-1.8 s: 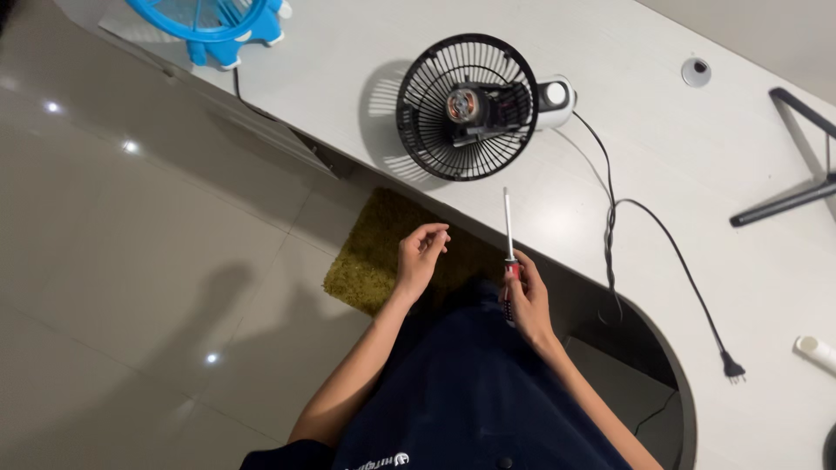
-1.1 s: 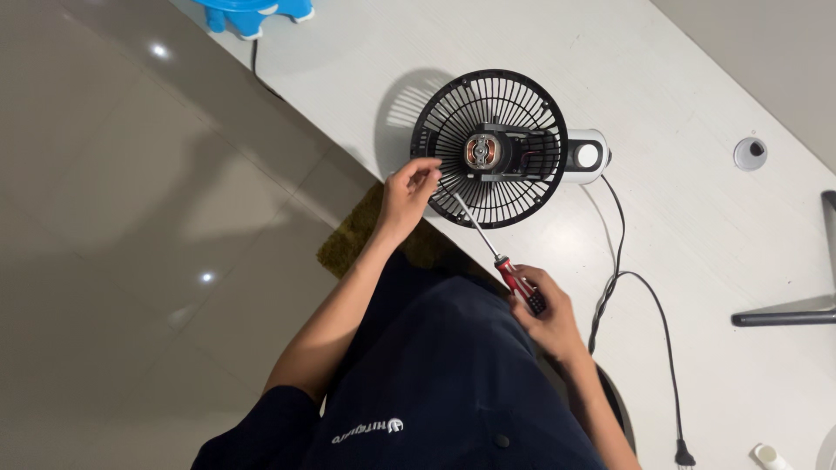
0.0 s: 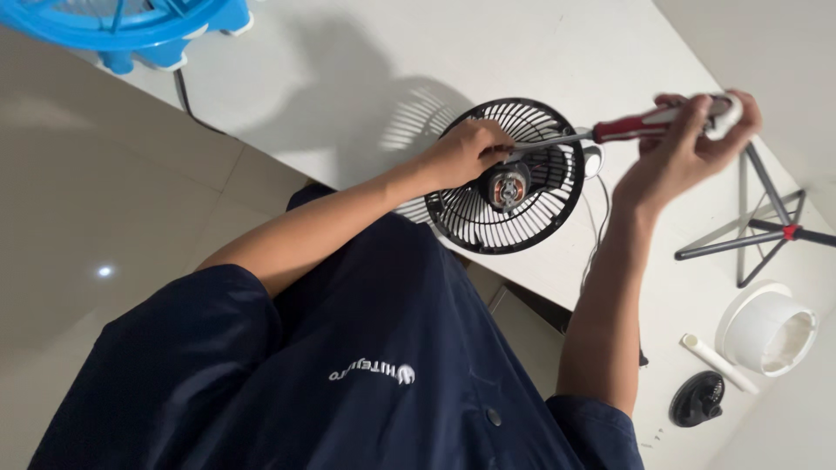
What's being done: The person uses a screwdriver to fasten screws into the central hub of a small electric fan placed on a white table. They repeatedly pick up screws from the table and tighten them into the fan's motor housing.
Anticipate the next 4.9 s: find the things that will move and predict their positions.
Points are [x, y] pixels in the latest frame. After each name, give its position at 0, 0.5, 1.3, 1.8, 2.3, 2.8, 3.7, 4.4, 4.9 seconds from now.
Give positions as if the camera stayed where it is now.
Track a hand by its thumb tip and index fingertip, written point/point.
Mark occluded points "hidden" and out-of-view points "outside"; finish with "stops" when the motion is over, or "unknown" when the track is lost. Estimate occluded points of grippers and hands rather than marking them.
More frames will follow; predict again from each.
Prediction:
screwdriver with flag-pattern handle: [611, 131] [550, 70] [533, 66] [524, 66] [522, 74] [533, 76] [539, 82] [574, 93] [603, 117]
black desk fan with white base: [509, 176] [503, 180] [506, 183] [513, 186] [512, 192] [513, 194] [527, 200] stops
left hand: [505, 157]/[510, 149] [503, 150]/[498, 154] [506, 156]/[499, 156] [507, 164]/[497, 165] [509, 164]/[497, 164] [508, 166]/[503, 165] [518, 170]/[512, 161] [502, 170]/[521, 146] [502, 166]/[540, 152]
right hand: [703, 97]/[724, 92] [573, 39]/outside [551, 30]/outside [526, 27]/outside [534, 17]/outside outside outside [596, 11]/[599, 5] [654, 54]/[649, 49]

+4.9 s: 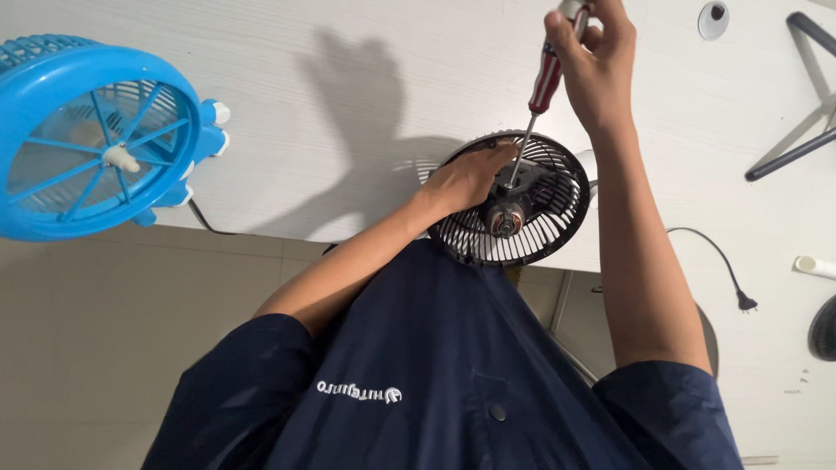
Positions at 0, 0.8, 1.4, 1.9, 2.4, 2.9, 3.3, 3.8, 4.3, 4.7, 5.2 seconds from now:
screwdriver with flag-pattern handle: [542, 94] [553, 107] [557, 106] [560, 103] [554, 107] [549, 103] stops
left hand: [485, 169]/[515, 142] [508, 191]/[505, 183] [505, 190]/[502, 184] [500, 191]/[502, 182] [501, 193]/[501, 184] stops
right hand: [560, 18]/[558, 13] [599, 23]/[585, 9] [600, 26]/[589, 9] [620, 27]/[600, 2] [610, 20]/[578, 8] [590, 17]/[570, 3] [596, 16]/[572, 7] [576, 17]/[567, 3] [581, 22]/outside [585, 25]/[569, 3] [589, 24]/outside

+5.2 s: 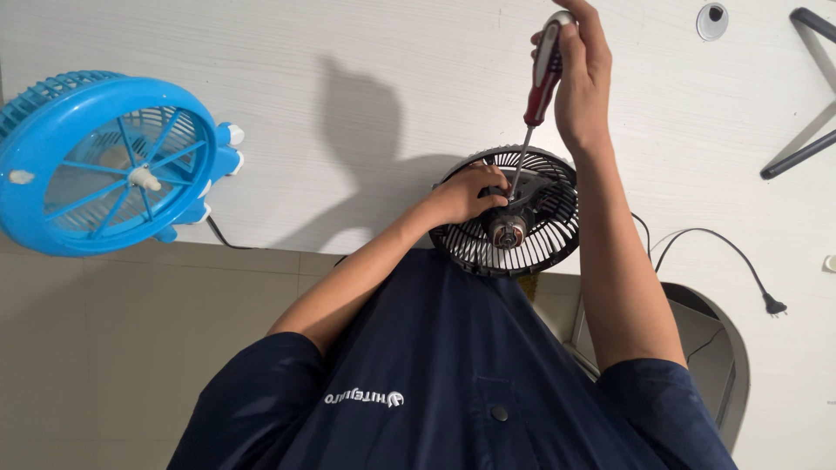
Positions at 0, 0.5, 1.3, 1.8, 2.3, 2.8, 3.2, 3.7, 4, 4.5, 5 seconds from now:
screwdriver with flag-pattern handle: [537, 108] [537, 110] [537, 111] [534, 111] [528, 103] [532, 107] [540, 104] [566, 102] [595, 132] [658, 222] [630, 249]
black desk fan with white base: [512, 210] [511, 210] [511, 212] [510, 210] [514, 208] [513, 208] [514, 204] [514, 203] [517, 205] [526, 204] [534, 197]
wide-head silver screw: hidden hidden hidden hidden hidden hidden hidden [502, 169] [497, 171] [475, 201] [473, 239]
left hand: [505, 204]/[505, 191] [504, 203]/[503, 189] [503, 204]/[503, 194] [504, 203]/[505, 192] [506, 199]/[507, 183] [509, 200]/[507, 192] [512, 191]/[504, 188] [506, 173]/[498, 170] [500, 177]/[497, 168] [477, 205]/[474, 196] [478, 244]/[473, 238]
right hand: [569, 29]/[552, 5] [575, 35]/[559, 8] [550, 34]/[547, 13] [558, 29]/[545, 12] [551, 24]/outside [562, 24]/[545, 1] [573, 33]/outside [609, 50]/[647, 7] [670, 100]/[711, 77] [741, 184]/[727, 167] [614, 212]/[630, 193]

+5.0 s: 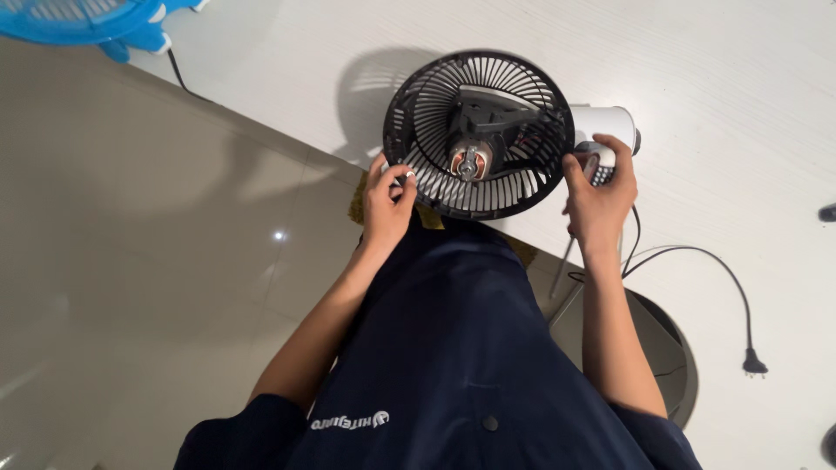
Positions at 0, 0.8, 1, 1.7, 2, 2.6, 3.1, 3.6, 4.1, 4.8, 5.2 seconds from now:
screwdriver with flag-pattern handle: [579, 209] [571, 183] [559, 185] [488, 237] [501, 267] [545, 307] [511, 417] [428, 456] outside outside outside
black desk fan with white base: [487, 133] [496, 100] [488, 96] [452, 117] [472, 129] [314, 244] stops
wide-head silver screw: [410, 172] [469, 164] [454, 109] [394, 13] [511, 133] [641, 404] outside outside outside outside outside
left hand: [414, 179]/[410, 172] [419, 138]/[413, 132] [416, 121]/[412, 111] [424, 117]/[425, 107] [434, 130]/[436, 118] [477, 238]/[476, 228] [520, 357]/[526, 351] [475, 419]/[479, 417] [509, 400]/[513, 397] [543, 435]/[549, 437] [574, 460]/[579, 458]
right hand: [567, 159]/[594, 139] [556, 136]/[578, 112] [550, 134]/[575, 114] [521, 187]/[545, 182] [531, 215]/[555, 210] [566, 257]/[582, 245] [535, 371]/[544, 368] [469, 427]/[475, 422] outside outside outside

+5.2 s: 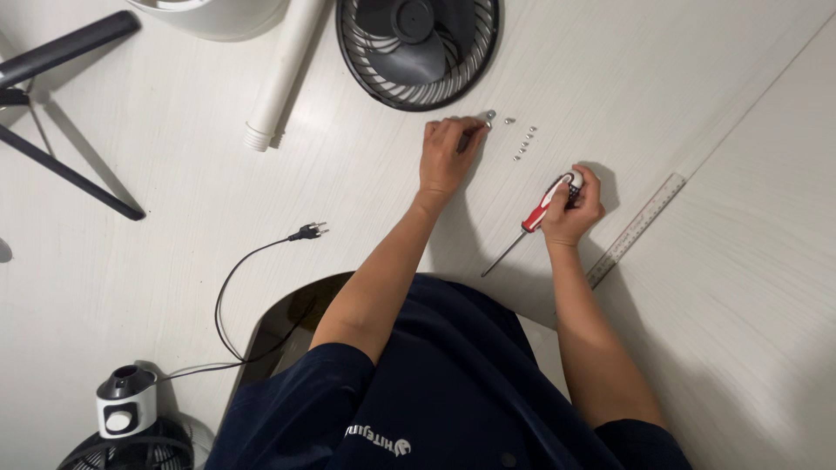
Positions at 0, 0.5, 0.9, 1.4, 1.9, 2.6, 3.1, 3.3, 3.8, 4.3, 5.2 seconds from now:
screwdriver with flag-pattern handle: [533, 221] [537, 197] [543, 183] [508, 189] [314, 251] [207, 331] [208, 301] [181, 307] [138, 346] [143, 386] [119, 390]
black desk fan with white base: [125, 444] [125, 444] [125, 444] [125, 444] [125, 444] [125, 444] [125, 444] [125, 444] [47, 423] [45, 432] [41, 436]
wide-head silver screw: [487, 123] [494, 43] [497, 49] [497, 49] hidden hidden hidden hidden hidden hidden hidden
left hand: [485, 133]/[478, 128] [484, 105]/[478, 99] [480, 104]/[475, 90] [439, 251]/[446, 251] [264, 318]/[265, 309] [151, 363]/[162, 356] [140, 362]/[147, 354] [107, 397]/[114, 387] [57, 408]/[52, 402] [52, 419]/[55, 408] [43, 410]/[52, 403]
right hand: [567, 187]/[575, 168] [570, 159]/[579, 140] [583, 137]/[586, 124] [551, 147]/[552, 139] [316, 219]/[326, 225] [214, 350]/[223, 332] [215, 314]/[221, 302] [183, 323]/[189, 317] [134, 361]/[135, 354] [131, 404]/[119, 368] [117, 410]/[116, 385]

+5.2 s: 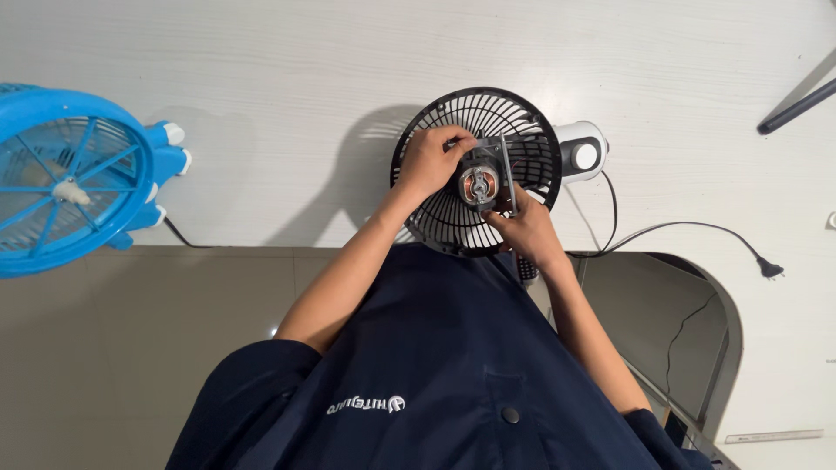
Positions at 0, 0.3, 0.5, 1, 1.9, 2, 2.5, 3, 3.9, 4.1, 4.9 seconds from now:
screwdriver with flag-pattern handle: [515, 215] [517, 211] [517, 211] [520, 210] [523, 212] [524, 213] [532, 210] [528, 209] [546, 223] [559, 224] [608, 239]
black desk fan with white base: [483, 170] [485, 169] [486, 169] [487, 170] [490, 168] [490, 168] [491, 160] [489, 163] [494, 160] [492, 157] [533, 168]
left hand: [475, 141]/[472, 139] [473, 141]/[470, 142] [471, 142]/[470, 143] [472, 144]/[469, 144] [461, 160]/[472, 141] [464, 159]/[472, 143] [481, 204]/[457, 179] [480, 209]/[452, 184] [477, 203]/[463, 146] [471, 194]/[462, 138] [563, 265]/[572, 234]
right hand: [488, 216]/[496, 196] [487, 218]/[491, 198] [489, 220]/[496, 205] [489, 221]/[497, 206] [490, 219]/[503, 207] [488, 218]/[502, 202] [499, 201]/[505, 199] [496, 208]/[504, 207] [520, 213]/[526, 192] [536, 212]/[543, 190] [593, 242]/[615, 211]

